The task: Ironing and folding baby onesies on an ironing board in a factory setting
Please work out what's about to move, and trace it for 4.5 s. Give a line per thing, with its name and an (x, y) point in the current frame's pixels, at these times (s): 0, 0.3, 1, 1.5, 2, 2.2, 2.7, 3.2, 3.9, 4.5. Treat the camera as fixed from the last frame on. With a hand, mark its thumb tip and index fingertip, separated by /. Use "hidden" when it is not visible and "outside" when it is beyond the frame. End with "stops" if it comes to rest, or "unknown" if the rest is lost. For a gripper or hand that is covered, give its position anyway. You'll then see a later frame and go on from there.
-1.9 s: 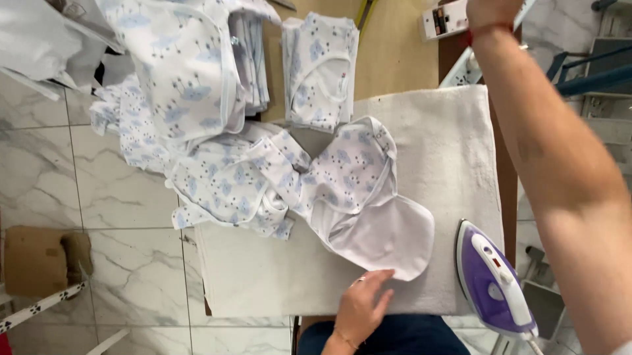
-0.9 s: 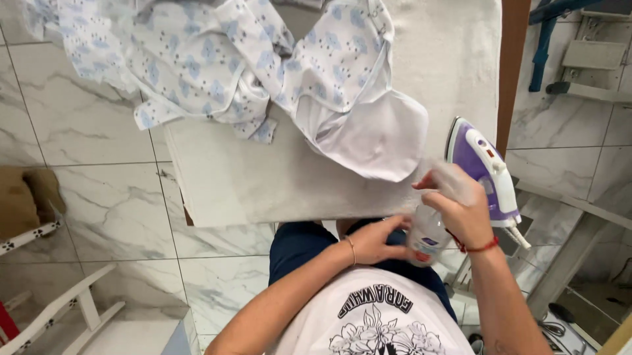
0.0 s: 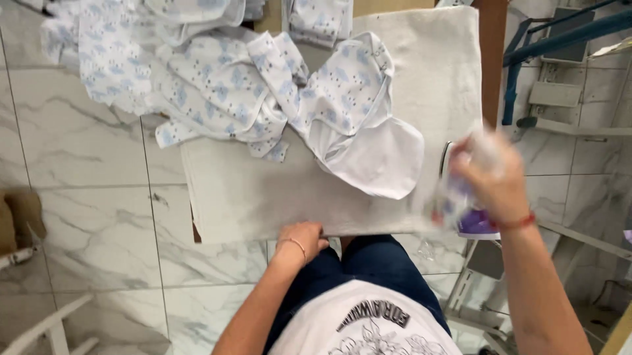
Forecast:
clear spray bottle: (464, 182) (456, 40) stops
purple and white iron: (474, 212) (474, 212) (459, 189) (412, 179) (413, 188) (406, 167) (398, 174) (443, 175) (392, 170) (400, 179)
left hand: (327, 242)/(318, 237) (334, 244)/(328, 229) (378, 199)/(371, 201) (340, 179)/(334, 188) (339, 178)/(331, 181) (336, 178)/(329, 180) (336, 178)/(329, 181) (337, 179)/(330, 183) (333, 174)/(325, 177) (316, 167)/(317, 176)
right hand: (458, 161)/(458, 152) (470, 22)/(498, 4) (451, 190)/(460, 165) (413, 185)/(406, 164) (401, 203)/(391, 184) (401, 169)/(401, 146) (384, 186)/(375, 167) (436, 176)/(442, 150) (381, 180)/(372, 157) (381, 192)/(375, 168)

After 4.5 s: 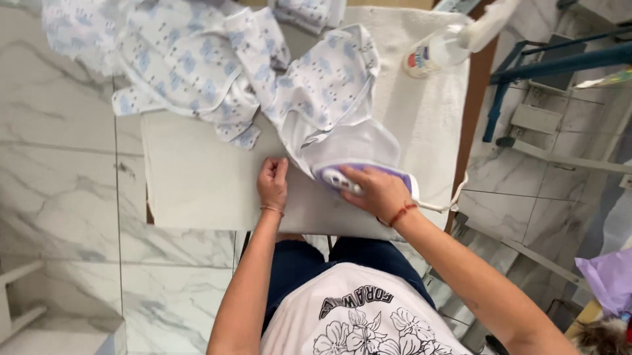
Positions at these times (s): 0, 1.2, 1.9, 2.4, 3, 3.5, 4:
purple and white iron: (363, 183) (453, 177) stops
cloud-print wrap onesie: (331, 108) (310, 235) (307, 174) (304, 170) (306, 168) stops
left hand: (282, 159)/(282, 168) (246, 248)/(249, 224) (244, 156)/(233, 133) (225, 157)/(215, 143) (278, 177)/(274, 173) (210, 105)/(201, 89) (262, 189)/(268, 178)
right hand: (343, 194)/(340, 169) (379, 235)/(373, 226) (373, 162)/(373, 149) (318, 173)/(310, 152) (331, 163)/(328, 169) (329, 185)/(331, 188) (346, 169)/(343, 167)

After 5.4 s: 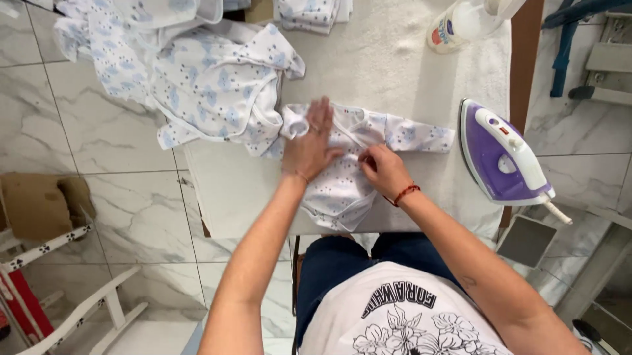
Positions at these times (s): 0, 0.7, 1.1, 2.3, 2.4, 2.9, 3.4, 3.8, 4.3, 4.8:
left hand: (344, 154)/(331, 105) (357, 165)/(354, 152) (366, 181)/(366, 169) (371, 170)/(372, 167) (369, 170)/(371, 167) (373, 170)/(363, 164) (376, 169)/(369, 161) (374, 169)/(366, 160) (272, 201)/(258, 195) (302, 211)/(308, 201)
right hand: (361, 166)/(363, 160) (391, 172)/(387, 165) (378, 166)/(378, 163) (379, 165)/(377, 160) (380, 165)/(376, 160) (381, 166)/(376, 160) (380, 163)/(378, 158) (379, 163)/(380, 159) (376, 168)/(385, 158) (357, 216)/(354, 213)

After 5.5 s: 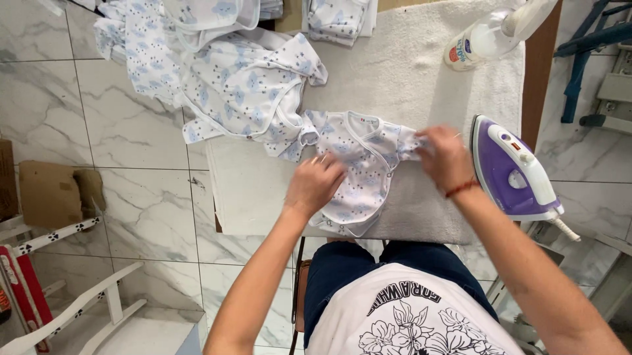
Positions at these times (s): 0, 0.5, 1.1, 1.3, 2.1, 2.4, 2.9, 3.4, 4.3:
cloud-print wrap onesie: (355, 170) (389, 170) (383, 180) (384, 179) (380, 166) (378, 160) (377, 157) (376, 165) (377, 180)
left hand: (347, 174)/(340, 172) (331, 143)/(317, 129) (290, 232)/(298, 233) (321, 226)/(326, 235) (348, 207)/(359, 190) (384, 214)/(370, 195) (385, 223)/(386, 196) (356, 144)/(336, 133) (346, 212)/(364, 209)
right hand: (417, 150)/(417, 139) (495, 148)/(506, 150) (495, 224)/(485, 219) (473, 225)/(465, 225) (408, 240)/(396, 240) (418, 223)/(409, 220) (398, 228)/(384, 212) (393, 143)/(406, 117) (430, 203)/(396, 204)

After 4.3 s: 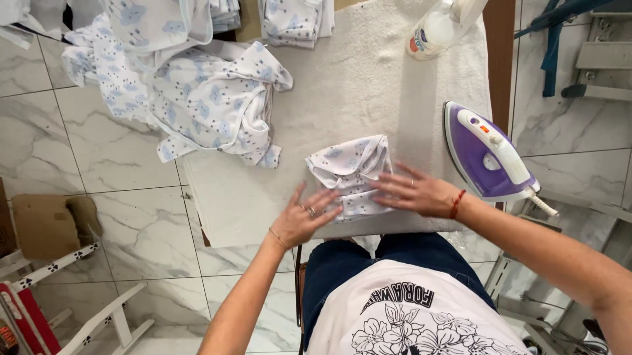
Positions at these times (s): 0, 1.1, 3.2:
cloud-print wrap onesie: (353, 177) (350, 163) hidden
left hand: (325, 212)/(342, 208) (333, 162)/(309, 164) (78, 70)/(75, 72)
right hand: (409, 195)/(373, 199) (373, 166)/(374, 152) unknown

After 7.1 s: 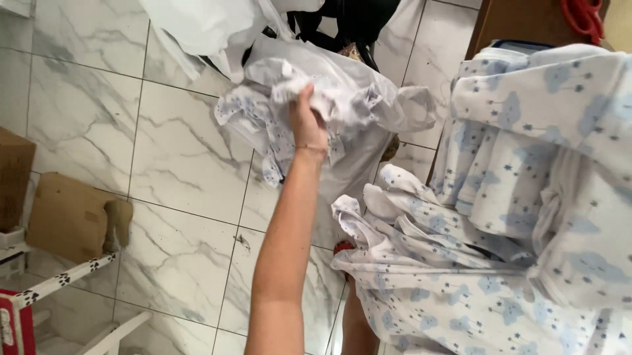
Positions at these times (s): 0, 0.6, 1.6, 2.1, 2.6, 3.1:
cloud-print romper with legs: (296, 104) (415, 209) outside outside outside outside
loose pile of cloud-print onesies: hidden (490, 310) (504, 323) stops
left hand: (308, 87)/(304, 87) (379, 345)/outside outside outside outside outside

